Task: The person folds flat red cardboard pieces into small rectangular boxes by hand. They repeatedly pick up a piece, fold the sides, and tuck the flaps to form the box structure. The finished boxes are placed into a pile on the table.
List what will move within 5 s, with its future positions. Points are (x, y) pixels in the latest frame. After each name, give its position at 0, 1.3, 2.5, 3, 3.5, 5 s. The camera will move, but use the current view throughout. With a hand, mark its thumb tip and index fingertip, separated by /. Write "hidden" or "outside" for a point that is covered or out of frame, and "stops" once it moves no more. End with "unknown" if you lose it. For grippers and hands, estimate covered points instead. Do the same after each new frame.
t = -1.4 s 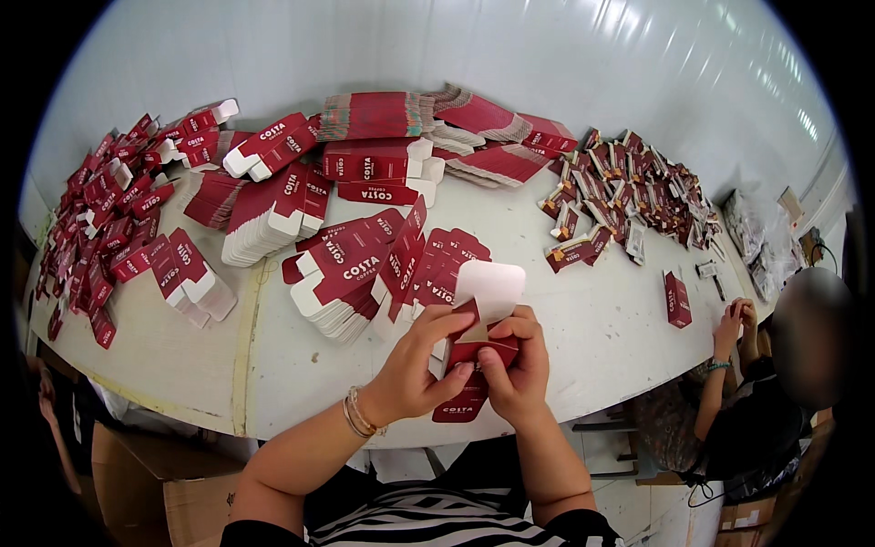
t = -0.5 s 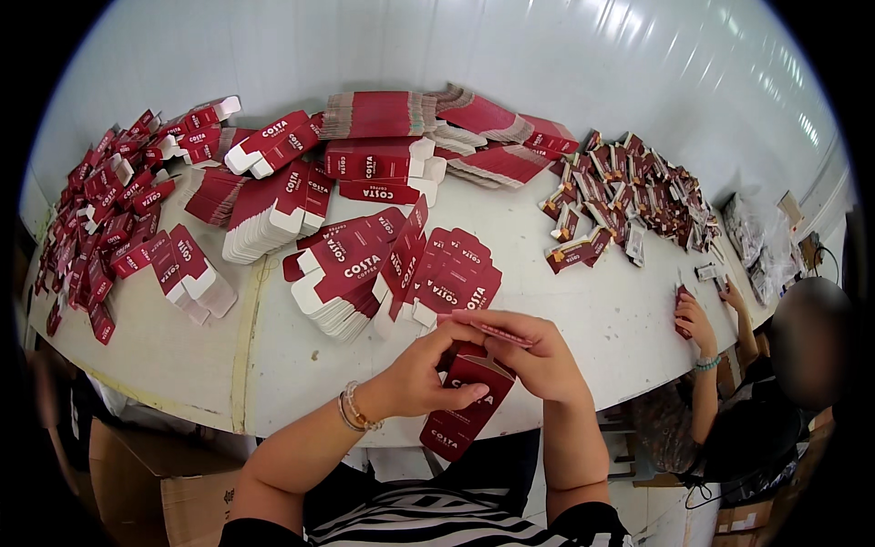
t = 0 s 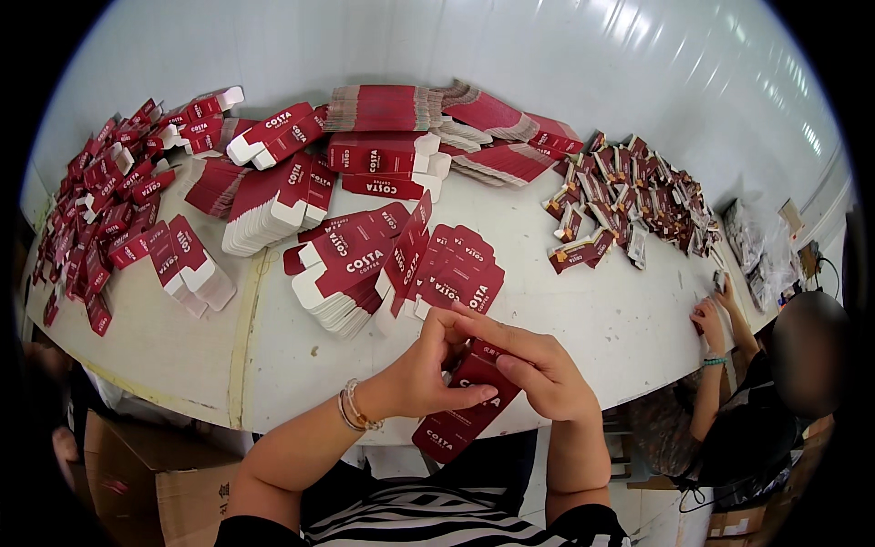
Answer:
red Costa carton: (468, 394) (668, 288) stops
red Costa carton: (468, 287) (484, 299) (480, 350) (479, 348) (476, 368) (668, 301)
left hand: (489, 391)/(471, 334) (430, 301)/(425, 273) (458, 361)/(469, 308) (476, 365)/(478, 325) (485, 371)/(490, 350) (416, 294)/(420, 271)
right hand: (503, 361)/(468, 321) (470, 335)/(479, 309) (484, 375)/(502, 293) (467, 355)/(489, 324) (563, 288)/(510, 267) (464, 326)/(483, 281)

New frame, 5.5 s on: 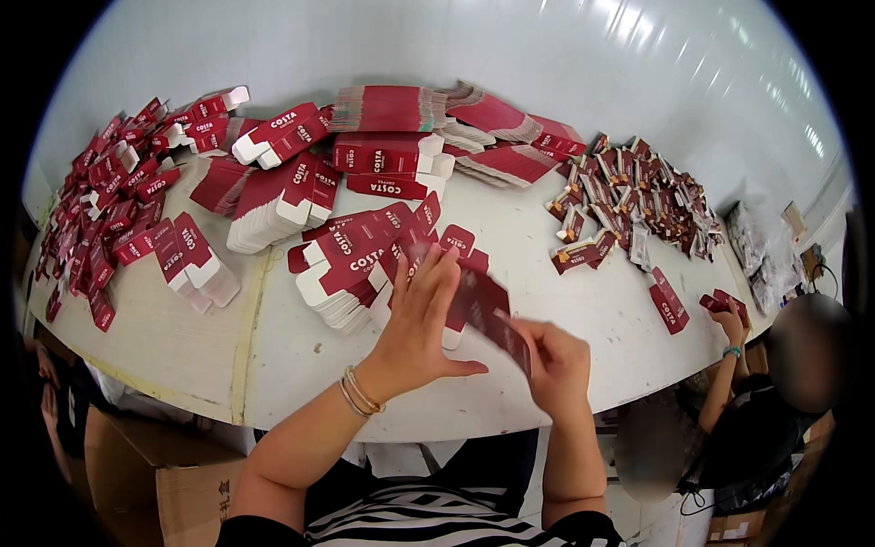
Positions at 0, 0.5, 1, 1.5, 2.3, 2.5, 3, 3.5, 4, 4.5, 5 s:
red Costa carton: (481, 308) (464, 347) (489, 336) (481, 343) (475, 388) (472, 392) (456, 398) (639, 285) (657, 289) stops
red Costa carton: hidden hidden hidden hidden (449, 269) (449, 269) (449, 269) (449, 269) (464, 272) (478, 358) (488, 337)
left hand: (482, 365)/(460, 261) (475, 404)/(473, 325) (464, 340)/(454, 288) (484, 375)/(484, 335) (487, 378)/(488, 339) (490, 383)/(479, 325) (490, 371)/(475, 315) (425, 290)/(413, 261) (439, 303)/(423, 263) (480, 373)/(468, 300) (465, 339)/(474, 302)
right hand: (511, 333)/(508, 317) (501, 390)/(513, 303) (476, 344)/(498, 316) (473, 359)/(499, 325) (501, 344)/(473, 305) (497, 355)/(466, 316) (465, 403)/(464, 313) (579, 306)/(617, 273) (470, 321)/(476, 301) (504, 381)/(490, 344) (470, 377)/(507, 291)

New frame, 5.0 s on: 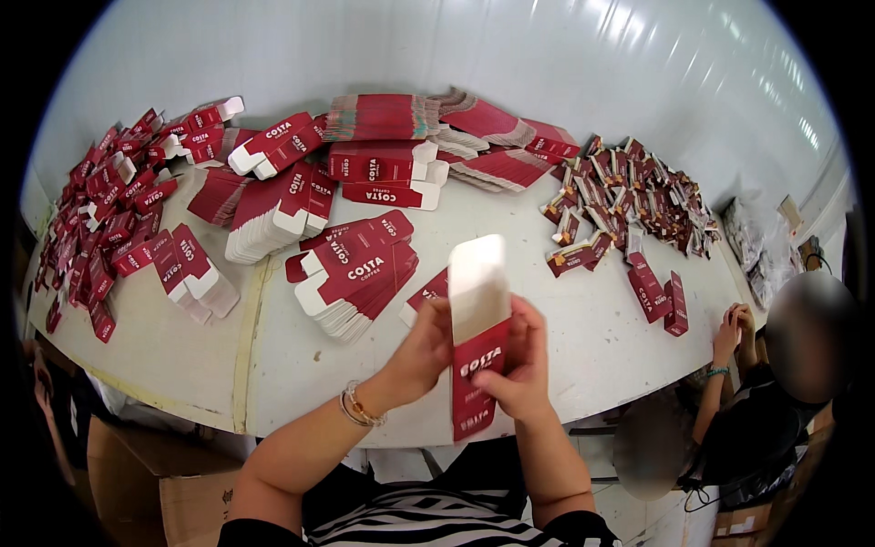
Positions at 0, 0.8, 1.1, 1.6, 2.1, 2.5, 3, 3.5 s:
red Costa carton: (479, 342) (472, 357) (479, 387) (466, 398) (449, 408) (681, 274) stops
red Costa carton: (432, 294) (432, 294) (432, 294) (432, 294) (432, 294) (432, 294) (458, 315) (472, 327)
left hand: (460, 344)/(469, 307) (485, 384)/(490, 342) (488, 392)/(497, 357) (489, 399)/(469, 326) (479, 360)/(461, 315) (402, 284)/(400, 265) (391, 283)/(388, 264) (481, 348)/(459, 280)
right hand: (466, 381)/(501, 295) (489, 365)/(508, 313) (530, 293)/(470, 293) (494, 374)/(459, 331) (477, 398)/(471, 326) (563, 315)/(597, 270) (454, 337)/(455, 283) (481, 321)/(507, 264)

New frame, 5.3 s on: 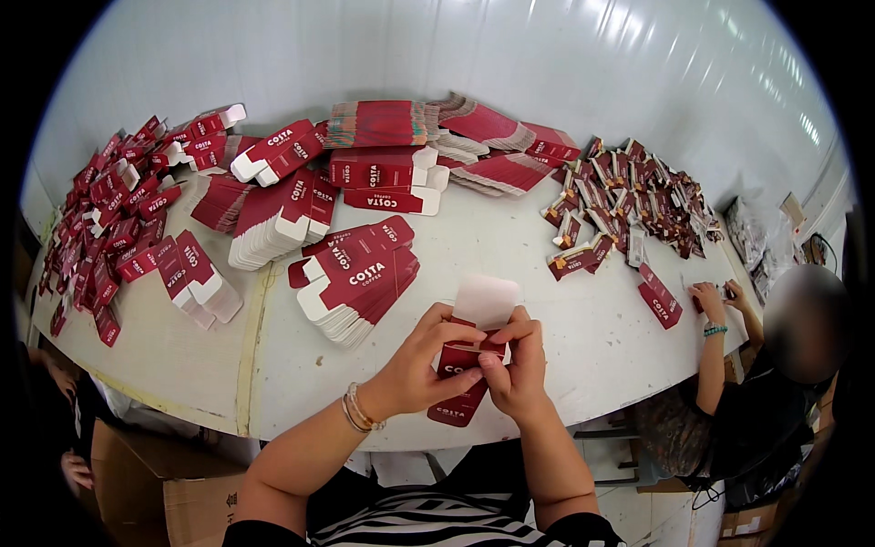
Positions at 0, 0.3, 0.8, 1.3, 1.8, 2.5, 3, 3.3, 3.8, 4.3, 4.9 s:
red Costa carton: (469, 356) (470, 376) (466, 384) (477, 406) (469, 416) (680, 352) stops
red Costa carton: hidden hidden hidden hidden hidden hidden hidden hidden (485, 341) (436, 323) (404, 303)
stack of flat red cartons: (353, 279) (353, 279) (353, 279) (353, 279) (353, 279) (347, 276) (355, 268) (371, 262) (419, 283) (387, 282) (387, 282)
thin rubber band: hidden hidden hidden hidden hidden (449, 292) (468, 260) (478, 242) (495, 213) stops
left hand: (477, 374)/(480, 336) (485, 383)/(491, 344) (483, 392)/(485, 339) (491, 402)/(493, 357) (488, 389)/(472, 336) (378, 305)/(341, 243) (378, 329)/(357, 253) (402, 304)/(395, 259) (477, 365)/(479, 329) (451, 375)/(469, 284) (472, 350)/(401, 258)
right hand: (478, 351)/(503, 329) (539, 292)/(488, 274) (510, 350)/(483, 308) (507, 366)/(489, 315) (476, 407)/(453, 348) (454, 297)/(468, 274) (479, 218)/(487, 215) (481, 219)/(487, 203) (505, 362)/(501, 333) (470, 325)/(474, 312) (442, 382)/(456, 325)

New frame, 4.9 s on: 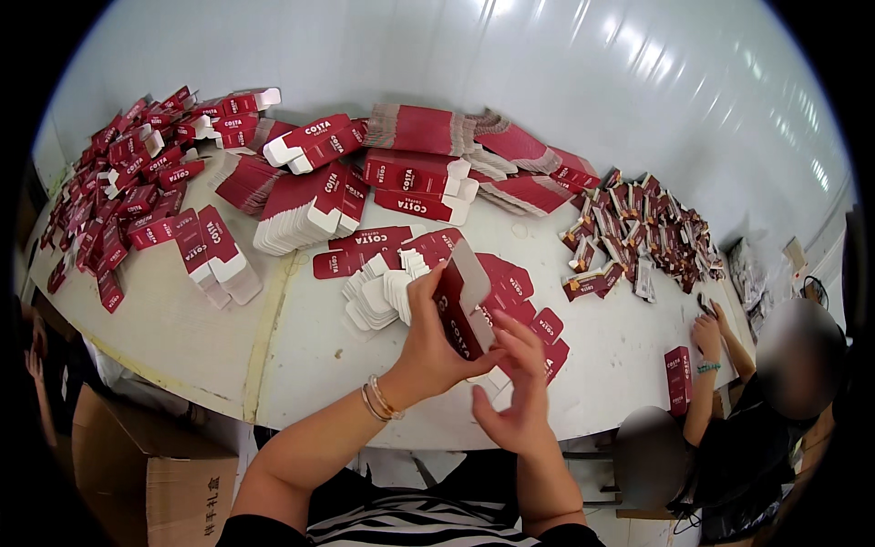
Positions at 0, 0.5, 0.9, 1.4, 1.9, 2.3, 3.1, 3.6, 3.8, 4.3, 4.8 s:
red Costa carton: (462, 304) (488, 324) (494, 339) (483, 371) (478, 400) (474, 402) (631, 313) (686, 311) stops
red Costa carton: (545, 350) (545, 350) (545, 350) (545, 350) (545, 350) (545, 350) (545, 350) (550, 363) (530, 372) (519, 405) (518, 332)
left hand: (497, 357)/(442, 262) (481, 345)/(462, 295) (502, 371)/(490, 291) (499, 394)/(504, 352) (507, 405)/(512, 357) (503, 412)/(497, 342) (485, 329)/(463, 273) (480, 332)/(483, 308) (488, 353)/(494, 333) (492, 349)/(494, 339) (480, 378)/(493, 281)
right hand: (470, 385)/(496, 331) (460, 363)/(486, 323) (518, 341)/(536, 302) (557, 330)/(541, 296) (518, 357)/(502, 325) (520, 367)/(505, 333) (656, 326)/(674, 324) (509, 391)/(526, 346) (492, 436)/(504, 382) (513, 441)/(510, 411) (468, 405)/(480, 344)

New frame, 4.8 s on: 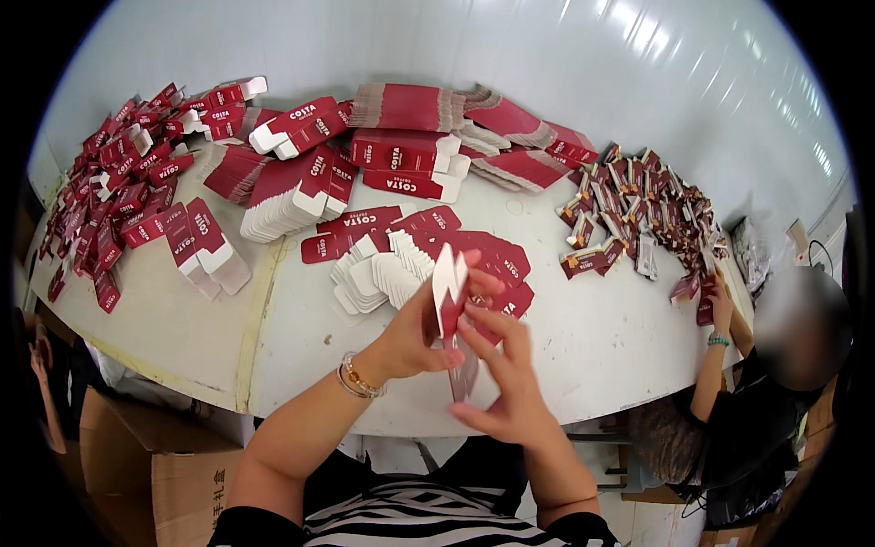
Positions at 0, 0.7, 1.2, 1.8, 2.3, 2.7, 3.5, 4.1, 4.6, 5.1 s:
red Costa carton: (451, 317) (453, 349) (482, 312) (491, 348) (483, 354) (490, 371) (460, 369) (449, 345) (659, 285) hidden
left hand: (465, 362)/(479, 258) (446, 318)/(457, 277) (475, 324)/(463, 265) (484, 366)/(491, 316) (453, 337)/(455, 312) (444, 318)/(451, 296) (483, 330)/(463, 302) (438, 284)/(434, 261) (430, 272)/(433, 249) (401, 259)/(371, 221)
right hand: (455, 391)/(465, 325) (452, 372)/(484, 285) (483, 321)/(514, 275) (486, 360)/(497, 329) (539, 277)/(516, 236) (478, 303)/(450, 283) (486, 321)/(463, 290) (487, 310)/(484, 285) (626, 322)/(626, 316) (553, 318)/(580, 278)

